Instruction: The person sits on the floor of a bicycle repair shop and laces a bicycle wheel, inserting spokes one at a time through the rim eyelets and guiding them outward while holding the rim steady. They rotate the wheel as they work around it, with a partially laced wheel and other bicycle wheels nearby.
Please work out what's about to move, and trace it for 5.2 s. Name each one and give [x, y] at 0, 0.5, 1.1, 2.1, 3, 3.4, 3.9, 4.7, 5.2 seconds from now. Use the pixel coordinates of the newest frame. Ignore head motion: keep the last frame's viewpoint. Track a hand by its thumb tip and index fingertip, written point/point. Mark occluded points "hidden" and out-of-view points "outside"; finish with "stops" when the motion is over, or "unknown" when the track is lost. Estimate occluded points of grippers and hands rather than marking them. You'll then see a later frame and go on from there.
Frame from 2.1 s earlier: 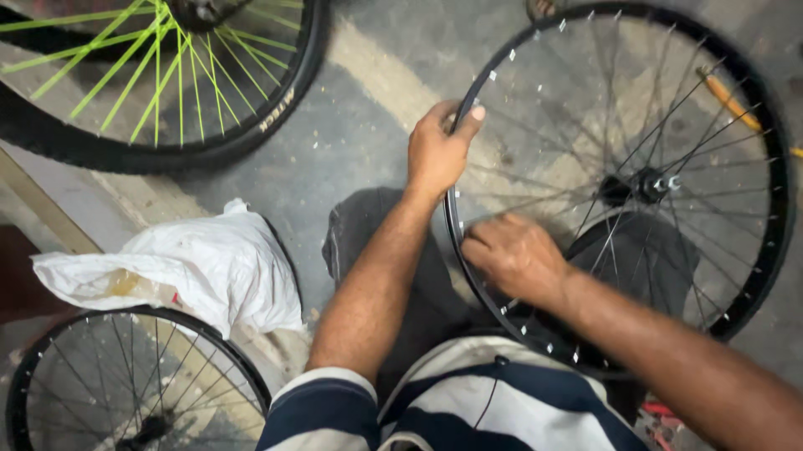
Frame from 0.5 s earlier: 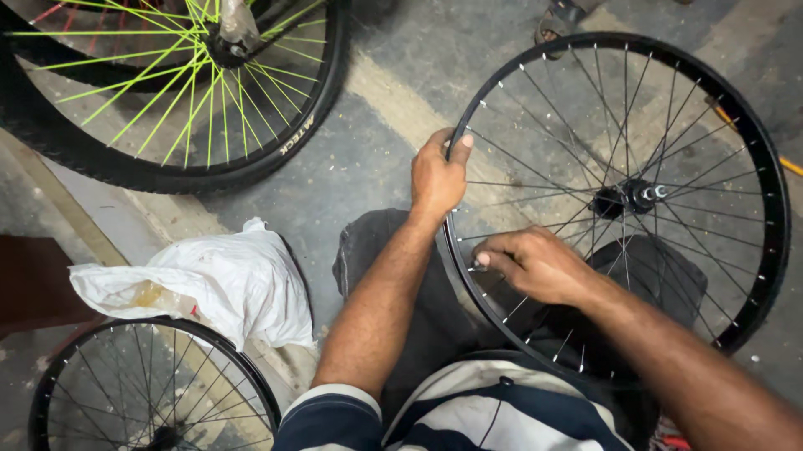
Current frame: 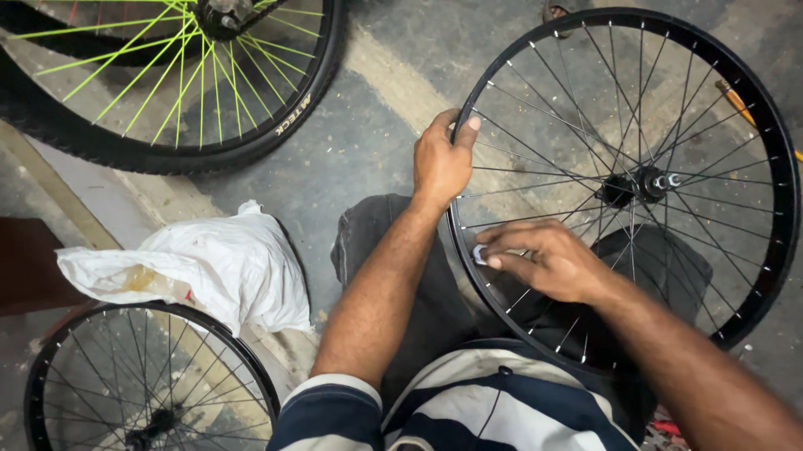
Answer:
right hand: [489, 259]/[484, 252] [492, 274]/[481, 245] [490, 269]/[486, 246] [482, 273]/[492, 254] [487, 267]/[471, 243] [488, 272]/[484, 256] [482, 264]/[483, 249] [480, 262]/[479, 252] [481, 282]/[466, 259]

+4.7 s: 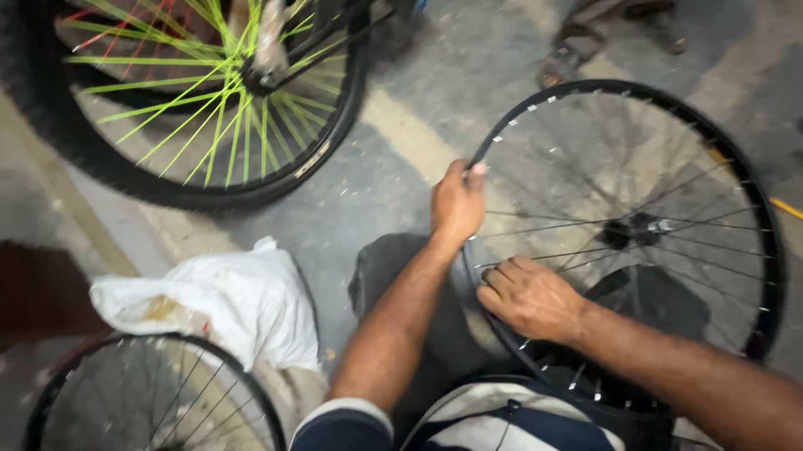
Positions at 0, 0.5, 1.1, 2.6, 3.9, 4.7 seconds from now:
small round metal spoke wrench: hidden [498, 290] hidden [505, 306] [497, 308] [497, 308]
right hand: [496, 299]/[495, 289] [498, 318]/[483, 296] [509, 302]/[501, 281] [513, 324]/[510, 309] [501, 319]/[508, 291] [504, 327]/[495, 306]

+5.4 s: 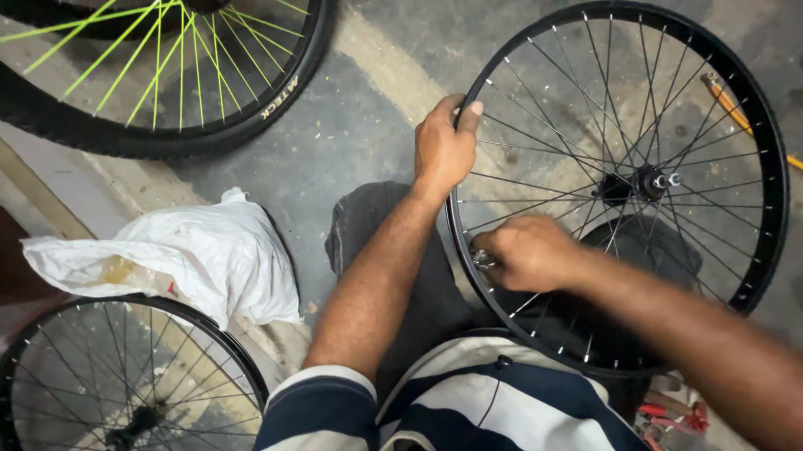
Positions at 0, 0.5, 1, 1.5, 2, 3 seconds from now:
black bicycle wheel without tire: [619, 188] [618, 188] [620, 186] [621, 191] [609, 205] [619, 182]
small round metal spoke wrench: [484, 259] [485, 259] [485, 258] [486, 258] [493, 287] hidden
right hand: [498, 273]/[483, 250] [493, 275]/[485, 258] [486, 270]/[485, 254] [494, 285]/[485, 265] [501, 305]/[502, 284] [485, 249]/[487, 232]

